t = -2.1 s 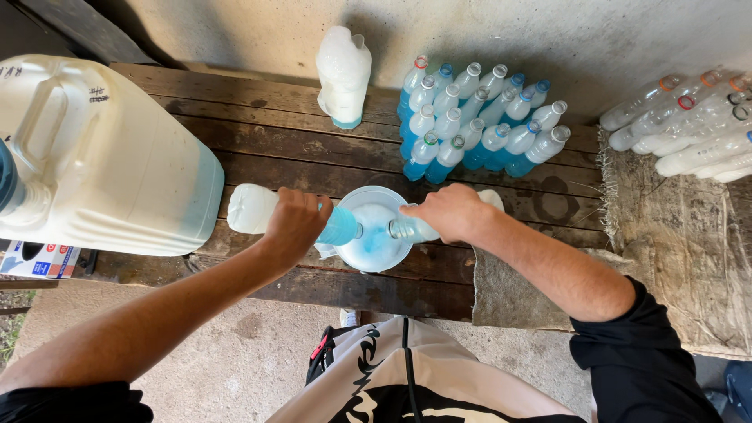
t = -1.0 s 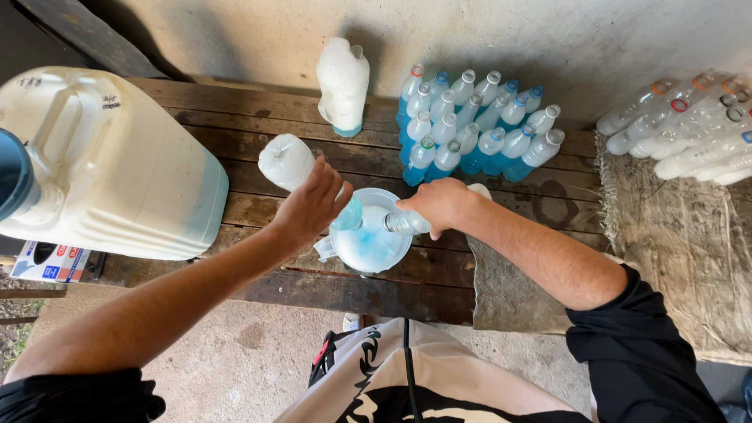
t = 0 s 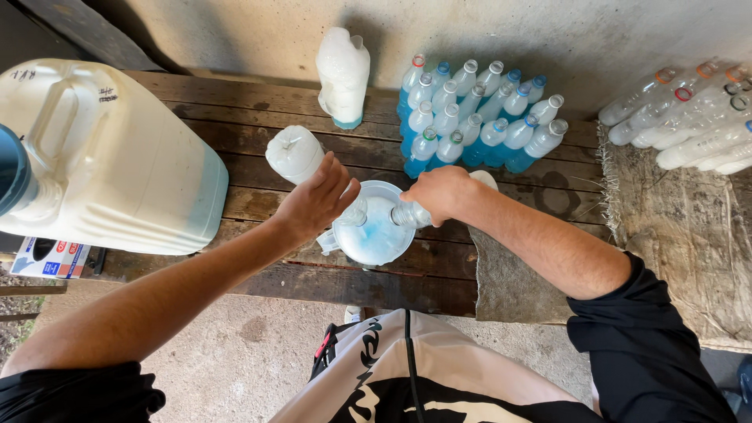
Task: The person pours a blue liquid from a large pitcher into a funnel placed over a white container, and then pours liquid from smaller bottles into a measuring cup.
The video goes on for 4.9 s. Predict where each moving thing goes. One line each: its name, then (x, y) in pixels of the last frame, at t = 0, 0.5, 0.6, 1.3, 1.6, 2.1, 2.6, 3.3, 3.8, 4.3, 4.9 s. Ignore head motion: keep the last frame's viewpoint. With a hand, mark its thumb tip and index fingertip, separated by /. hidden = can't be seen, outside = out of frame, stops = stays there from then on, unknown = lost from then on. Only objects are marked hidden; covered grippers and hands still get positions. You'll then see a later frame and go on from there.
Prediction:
clear plastic bottle with blue-grey neck ring: (315, 176) (298, 198) (295, 203) (417, 255) (527, 291) (576, 301) (605, 305) (665, 163) (663, 140) stops
clear plastic bottle with black neck ring: (444, 200) (460, 224) (465, 231) (562, 275) (651, 308) (681, 347) (643, 312) (705, 174) (686, 144) (681, 144) (677, 146)
left hand: (324, 201)/(352, 182) (307, 205)/(329, 191) (293, 215)/(316, 190) (453, 285)/(427, 227) (576, 315)/(546, 271) (636, 319)/(608, 268) (660, 316)/(644, 280) (702, 168)/(691, 133) (690, 146)/(691, 114) (689, 143)/(684, 110) (643, 225)/(626, 193)
right hand: (438, 222)/(404, 199) (446, 245)/(421, 203) (446, 251)/(434, 204) (618, 282)/(569, 238) (725, 314)/(671, 266) (715, 343)/(722, 313) (706, 320)/(717, 304) (746, 166)/(747, 150) (721, 138)/(721, 124) (714, 137)/(716, 120) (749, 163)/outside

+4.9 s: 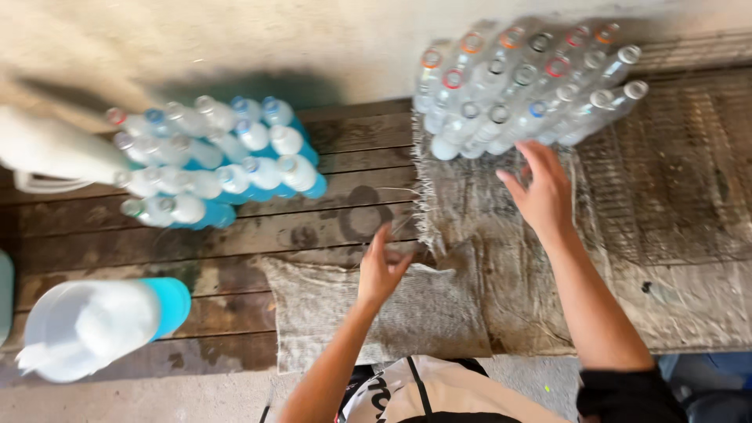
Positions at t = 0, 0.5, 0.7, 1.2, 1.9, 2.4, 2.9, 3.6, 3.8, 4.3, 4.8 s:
plastic bottle with bright green neck ring: (159, 213) (159, 213) (159, 213) (159, 213) (159, 213) (160, 220) (134, 274) (188, 350) (190, 355) (206, 349) outside
plastic bottle with dark green neck ring: (195, 211) (195, 211) (195, 211) (195, 211) (195, 211) (195, 224) (235, 304) (312, 320) (310, 319) (328, 308) (258, 350)
left hand: (409, 259)/(388, 224) (296, 385)/(293, 363) (248, 403)/(253, 387) (179, 413)/(183, 402) (119, 235)/(111, 209) (154, 213)/(149, 197) (127, 282)/(122, 262) (191, 352)/(181, 341) (201, 360)/(192, 344) (216, 358)/(196, 337) outside
right hand: (498, 175)/(515, 148) (405, 322)/(410, 310) (384, 335)/(388, 319) (309, 321)/(311, 305) (139, 241)/(134, 210) (176, 239)/(171, 225) (195, 302)/(214, 297) (281, 332)/(292, 313) (274, 342)/(296, 305) (292, 326)/(303, 310) (212, 381)/(229, 330)

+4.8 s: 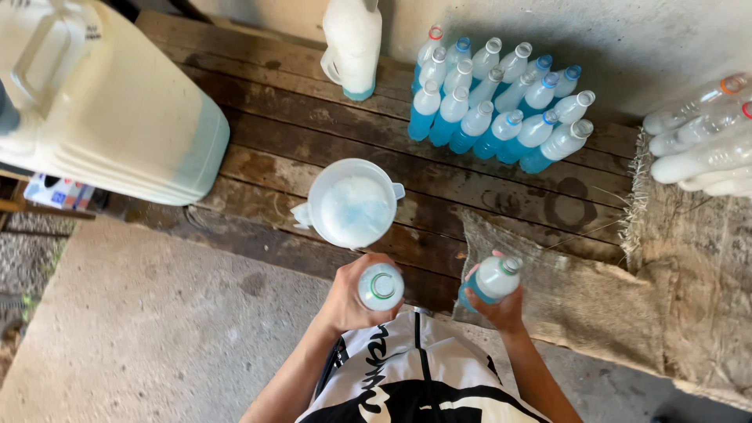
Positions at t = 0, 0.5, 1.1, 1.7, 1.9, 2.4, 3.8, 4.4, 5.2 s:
plastic bottle with bright green neck ring: (380, 288) (274, 218) (267, 196) (256, 205) (258, 206) (267, 179) (290, 159) (294, 143) (291, 163)
plastic bottle with dark green neck ring: (490, 282) (420, 265) (418, 247) (425, 230) (437, 213) (428, 199) (410, 174) (415, 190) (421, 197)
left hand: (402, 307)/(395, 264) (283, 238)/(291, 201) (285, 221)/(293, 186) (277, 229)/(292, 188) (276, 229)/(292, 191) (281, 197)/(308, 174) (295, 197)/(325, 180) (304, 177)/(334, 164) (298, 179)/(319, 180)
right hand: (463, 292)/(495, 252) (400, 287)/(422, 232) (399, 265)/(394, 208) (415, 251)/(394, 203) (428, 236)/(402, 191) (431, 212)/(387, 185) (408, 176)/(380, 170) (404, 187)/(379, 187) (420, 207)/(385, 189)

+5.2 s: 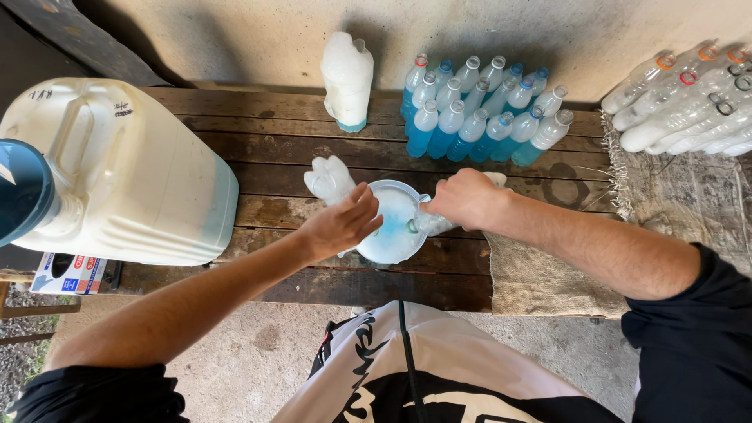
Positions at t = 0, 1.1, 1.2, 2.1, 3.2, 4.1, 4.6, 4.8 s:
plastic bottle with bright green neck ring: (341, 197) (345, 256) (389, 282) outside outside outside stops
plastic bottle with dark green neck ring: (456, 207) (505, 282) (537, 306) outside outside outside stops
left hand: (348, 212)/(372, 207) (364, 268)/(346, 228) (407, 288)/(388, 252) outside outside outside stops
right hand: (462, 215)/(426, 206) (524, 303)/(490, 265) (566, 320)/(516, 290) outside outside outside outside outside

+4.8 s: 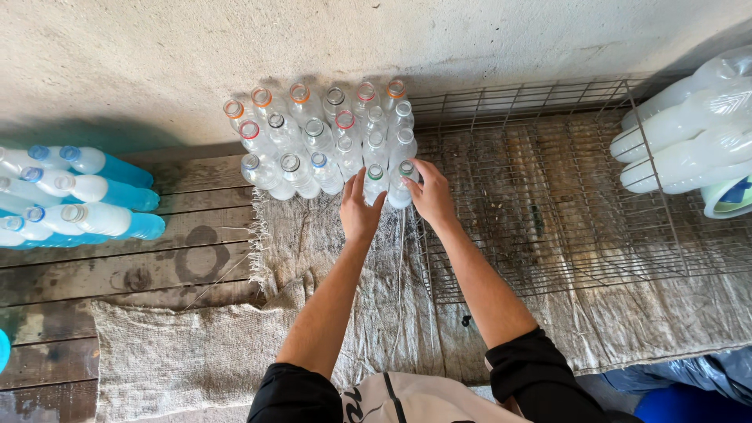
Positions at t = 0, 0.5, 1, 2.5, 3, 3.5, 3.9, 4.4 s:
left hand: (384, 194)/(363, 168) (383, 195)/(357, 172) (382, 197)/(366, 172) (387, 201)/(356, 174) (375, 258)/(340, 232) (313, 390)/(304, 373) outside outside
right hand: (401, 177)/(409, 158) (396, 200)/(409, 165) (400, 189)/(401, 175) (403, 198)/(419, 169) (424, 218)/(445, 189) (402, 333)/(409, 317) outside/(254, 412) (117, 376)/(125, 360)

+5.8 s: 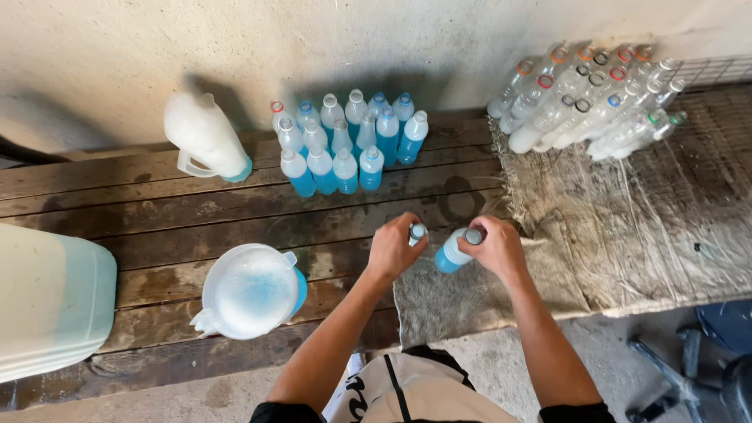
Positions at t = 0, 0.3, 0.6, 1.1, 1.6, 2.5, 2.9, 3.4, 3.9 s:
plastic bottle with blue neck ring: (415, 235) (402, 285) (394, 290) (389, 296) (366, 322) (193, 363) (191, 360) (189, 366) (169, 371)
ribbed clear plastic bottle with white neck: (458, 249) (453, 285) (455, 287) (457, 288) (445, 282) (336, 308) (330, 300) (324, 285) (328, 257)
left hand: (427, 238)/(417, 223) (416, 290)/(405, 275) (407, 295)/(399, 279) (411, 312)/(392, 276) (380, 335)/(360, 303) (191, 391)/(188, 339) (191, 386)/(190, 335) (189, 391)/(192, 339) (169, 399)/(176, 347)
right hand: (455, 241)/(473, 233) (452, 282)/(469, 272) (452, 286)/(465, 272) (442, 308)/(457, 267) (421, 299)/(439, 270) (301, 349)/(281, 292) (301, 339)/(275, 291) (303, 324)/(272, 284) (304, 300)/(261, 267)

